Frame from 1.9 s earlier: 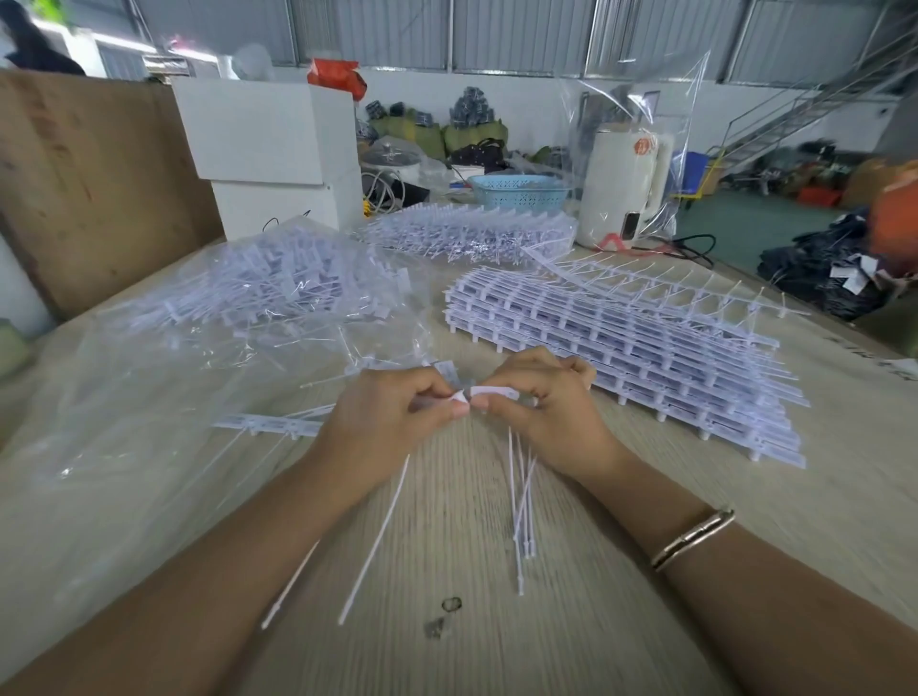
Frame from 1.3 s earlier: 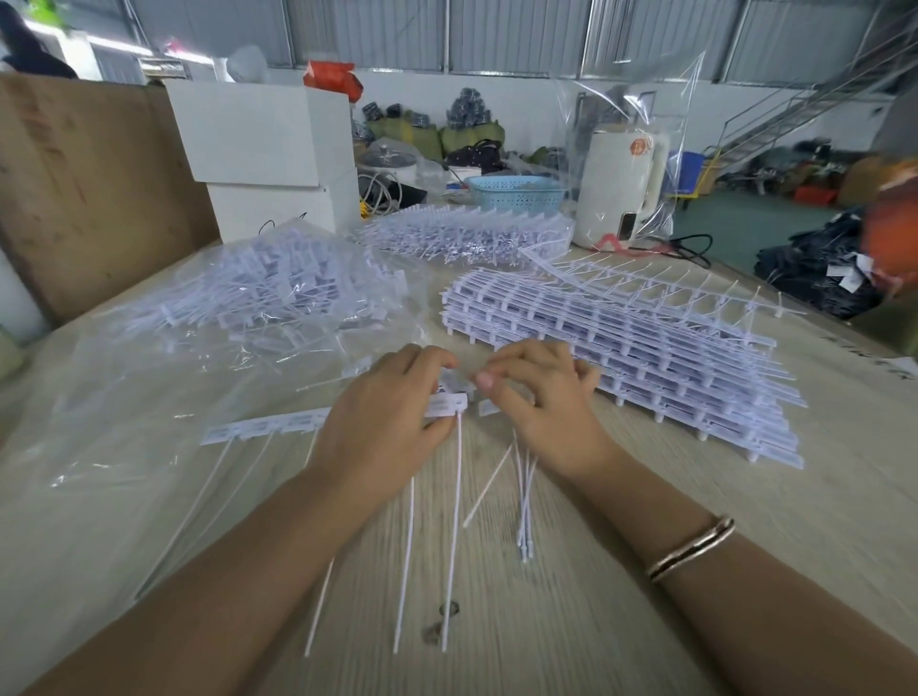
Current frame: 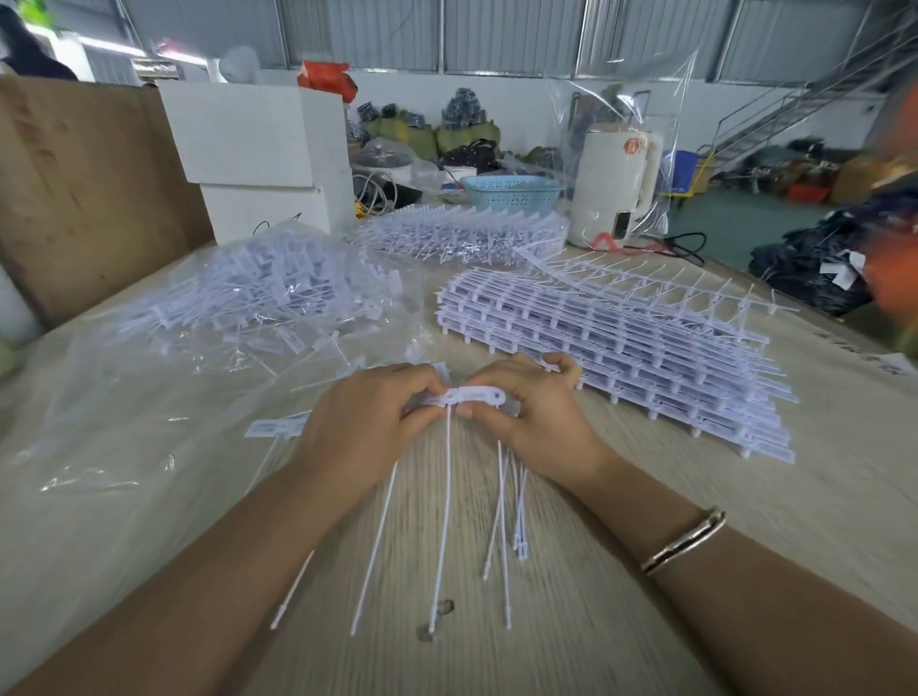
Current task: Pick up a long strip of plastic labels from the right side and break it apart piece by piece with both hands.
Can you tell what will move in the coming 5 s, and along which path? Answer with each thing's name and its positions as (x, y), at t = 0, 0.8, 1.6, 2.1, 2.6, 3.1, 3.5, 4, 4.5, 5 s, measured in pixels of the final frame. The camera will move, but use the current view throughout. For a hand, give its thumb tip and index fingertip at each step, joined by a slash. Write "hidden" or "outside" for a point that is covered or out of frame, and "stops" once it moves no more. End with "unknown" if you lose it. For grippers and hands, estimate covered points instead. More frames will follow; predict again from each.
white plastic label strip: (379, 410) (351, 409) (410, 407) (422, 395) (408, 403) (437, 403) (440, 407) (452, 389) (455, 385) (429, 394)
left hand: (444, 406)/(444, 391) (452, 401)/(442, 357) (441, 415)/(448, 389) (445, 403)/(454, 380) (439, 405)/(443, 383) (479, 410)/(469, 384) (458, 412)/(459, 393) (454, 397)/(466, 363) (449, 391)/(464, 352) (453, 403)/(458, 363)
right hand: (453, 397)/(450, 389) (484, 387)/(461, 376) (477, 374)/(473, 402) (465, 388)/(458, 382) (486, 374)/(480, 375) (475, 374)/(475, 399) (458, 393)/(472, 409) (464, 377)/(459, 379) (463, 370)/(455, 371) (497, 369)/(493, 367)

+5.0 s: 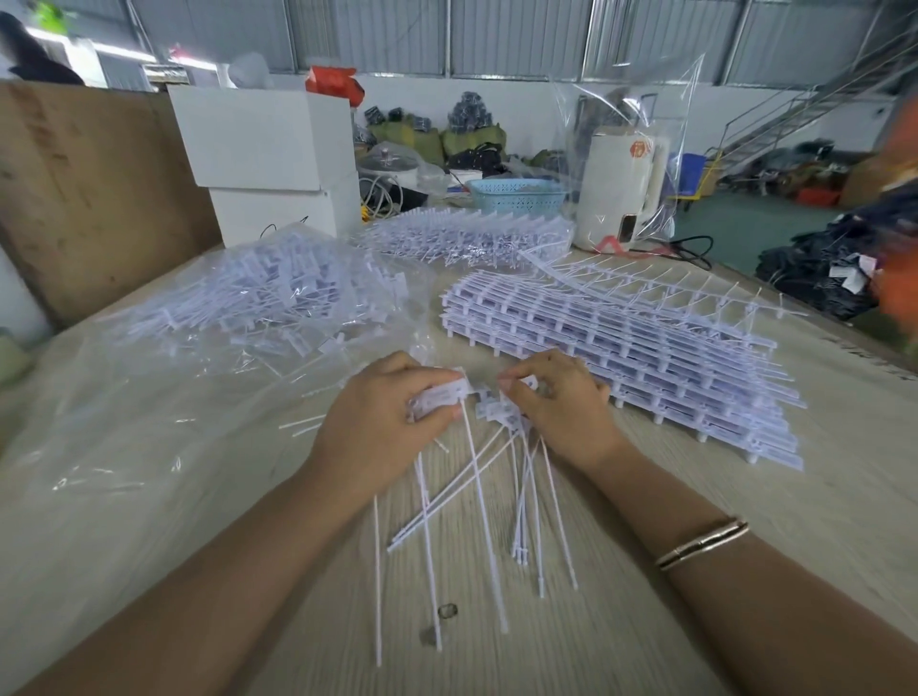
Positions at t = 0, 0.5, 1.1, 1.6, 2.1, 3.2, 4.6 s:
white plastic label strip: (433, 397) (453, 409) (454, 399) (433, 386) (452, 412) (467, 394) hidden
bunch of white plastic labels: (508, 462) (508, 462) (508, 462) (508, 462) (508, 462) (508, 462) (478, 435)
left hand: (457, 407)/(462, 367) (489, 422)/(479, 370) (454, 412)/(456, 390) (452, 375)/(455, 375) (476, 426)/(472, 364) (469, 407)/(471, 399) (522, 463)/(472, 434)
right hand: (501, 373)/(497, 371) (463, 386)/(464, 408) (457, 396)/(464, 404) (493, 366)/(482, 362) (450, 391)/(452, 407) (463, 399)/(466, 398) (496, 418)/(484, 476)

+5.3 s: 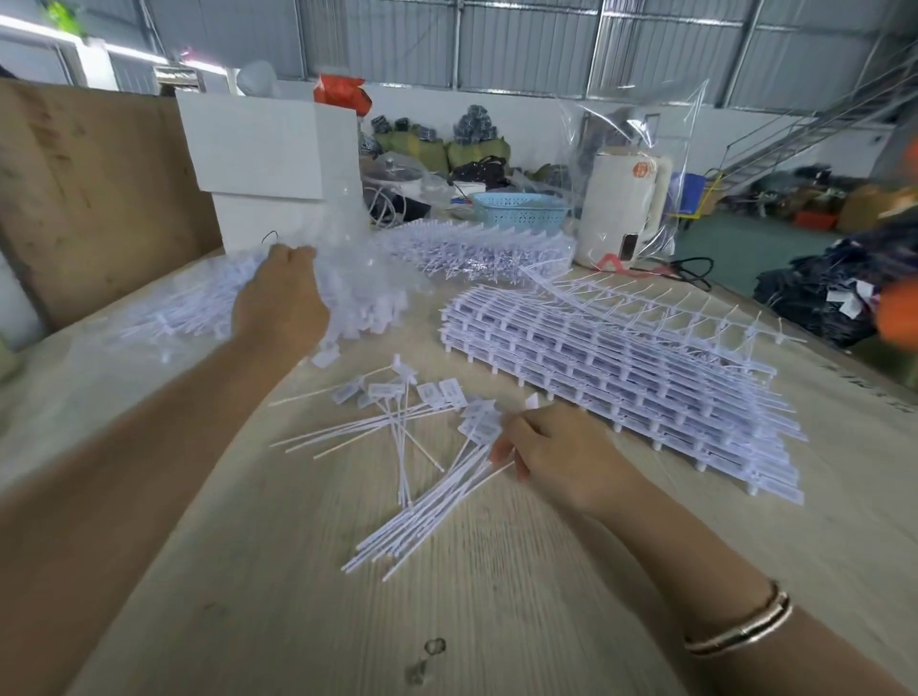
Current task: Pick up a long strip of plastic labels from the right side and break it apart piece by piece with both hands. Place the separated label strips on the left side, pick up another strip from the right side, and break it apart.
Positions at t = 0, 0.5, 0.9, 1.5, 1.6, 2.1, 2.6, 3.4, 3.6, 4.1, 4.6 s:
bunch of white plastic labels: (452, 481) (450, 475) (465, 456) (470, 434) (455, 378) (394, 402) (388, 420) (376, 421) (379, 420) (351, 411) (351, 410)
left hand: (299, 294)/(303, 255) (316, 332)/(297, 310) (509, 481)/(441, 437) (463, 445)/(449, 439) (449, 386)/(430, 400) (409, 352)/(372, 344) (432, 398)/(394, 380) (365, 455)/(395, 393) (367, 456)/(370, 408) (375, 392)/(378, 391) (351, 466)/(348, 396)
right hand: (504, 412)/(492, 464) (508, 420)/(498, 464) (522, 409)/(503, 457) (559, 366)/(529, 408) (572, 352)/(535, 391) (500, 408)/(479, 432) (298, 470)/(324, 445) (415, 423)/(422, 380) (444, 427)/(464, 364) (378, 464)/(355, 373) (414, 428)/(421, 381)

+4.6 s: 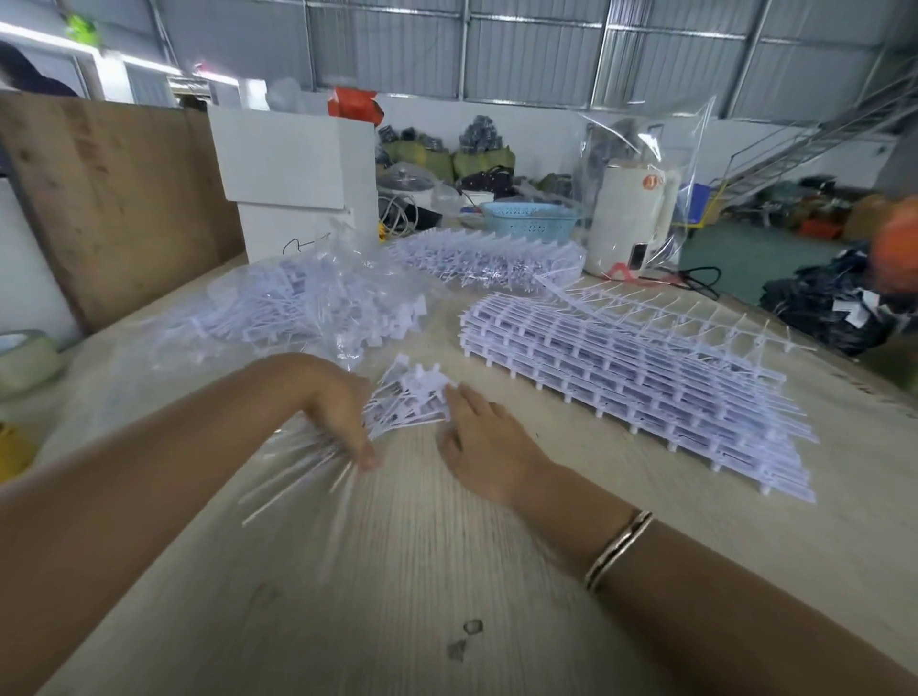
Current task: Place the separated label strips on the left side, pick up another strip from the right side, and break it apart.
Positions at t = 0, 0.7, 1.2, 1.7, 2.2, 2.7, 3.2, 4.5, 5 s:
white plastic label strip: hidden hidden hidden (604, 350) (600, 349) (592, 358) (575, 377) (407, 367) (367, 472)
bunch of white plastic labels: (380, 410) (369, 401) (358, 385) (348, 394) stops
left hand: (380, 464)/(374, 397) (368, 437)/(368, 365) (384, 414)/(360, 383) (499, 410)/(495, 374) (578, 350)/(588, 358) (572, 350)/(579, 365) (556, 364)/(561, 375) (450, 312)/(458, 328) (395, 463)/(379, 462)
right hand: (439, 428)/(445, 384) (448, 359)/(448, 333) (417, 351)/(420, 350) (613, 351)/(616, 348) (609, 345)/(623, 363) (601, 344)/(611, 345) (618, 342)/(609, 336) (622, 333)/(615, 312) (708, 363)/(631, 328)

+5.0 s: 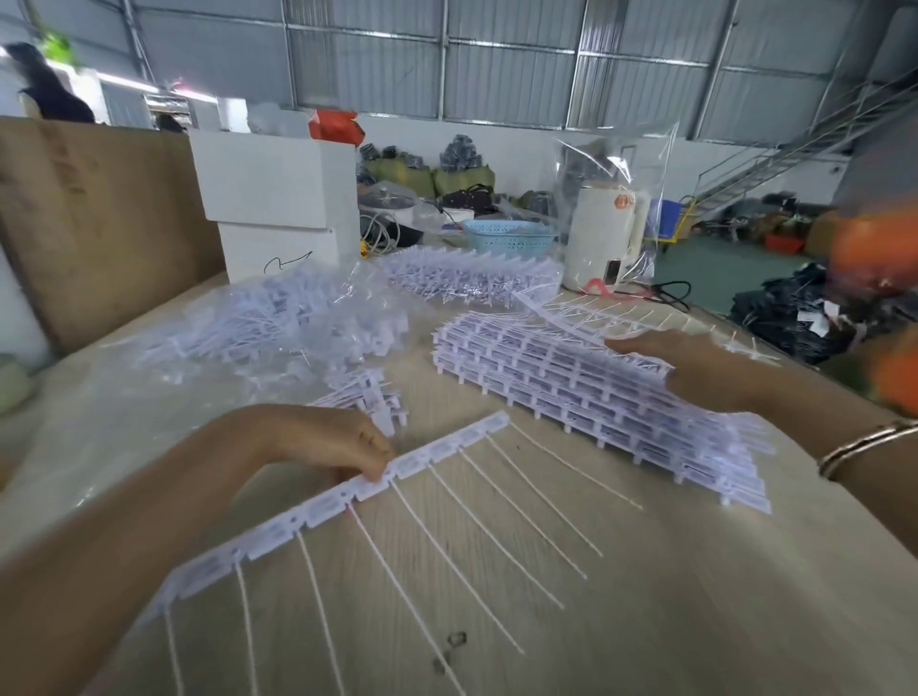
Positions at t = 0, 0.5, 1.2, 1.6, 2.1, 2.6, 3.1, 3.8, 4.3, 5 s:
white plastic label strip: (351, 491) (301, 501) (312, 477) (292, 482) (295, 478) (304, 477) (310, 482) (316, 484) (304, 476) (317, 470)
white plastic label with tail: hidden hidden hidden (521, 414) (503, 457) (498, 455) (498, 455) (498, 455) hidden hidden
white plastic label with tail: hidden hidden hidden hidden hidden hidden (525, 393) (519, 433) hidden hidden
left hand: (379, 481)/(364, 481) (468, 449)/(460, 422) (483, 468)/(485, 428) (467, 421)/(470, 415) (473, 458)/(465, 409) (468, 441)/(455, 430) (473, 420)/(465, 432) (500, 490)/(492, 478) (471, 452)/(463, 411) (456, 452)/(453, 447)
right hand: (678, 375)/(605, 343) (501, 433)/(474, 399) (490, 456)/(496, 465) (498, 412)/(493, 420) (497, 421)/(470, 424) (473, 442)/(463, 437) (514, 391)/(509, 396) (507, 424)/(507, 409) (448, 434)/(451, 451) (456, 451)/(463, 453)

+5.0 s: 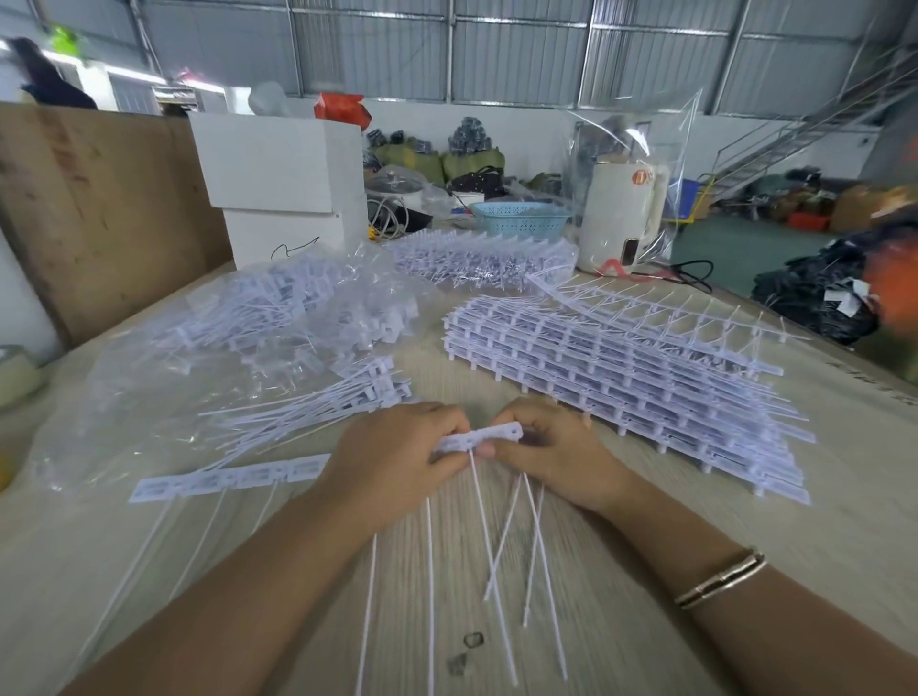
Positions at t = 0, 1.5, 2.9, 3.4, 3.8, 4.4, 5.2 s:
white plastic label strip: (327, 465) (351, 452) (393, 440) (394, 441) (388, 452) (394, 441) (453, 409)
white plastic label with tail: hidden hidden hidden (514, 410) (581, 373) (514, 479) (514, 479)
left hand: (473, 445)/(469, 439) (473, 434)/(475, 423) (471, 434)/(477, 423) (482, 425)/(484, 415) (472, 403)/(468, 412) (486, 437)/(482, 398) (457, 411)/(470, 396)
right hand: (473, 444)/(480, 446) (476, 433)/(483, 441) (476, 424)/(487, 427) (496, 398)/(501, 413) (575, 356)/(572, 383) (463, 432)/(463, 447) (502, 405)/(499, 414)

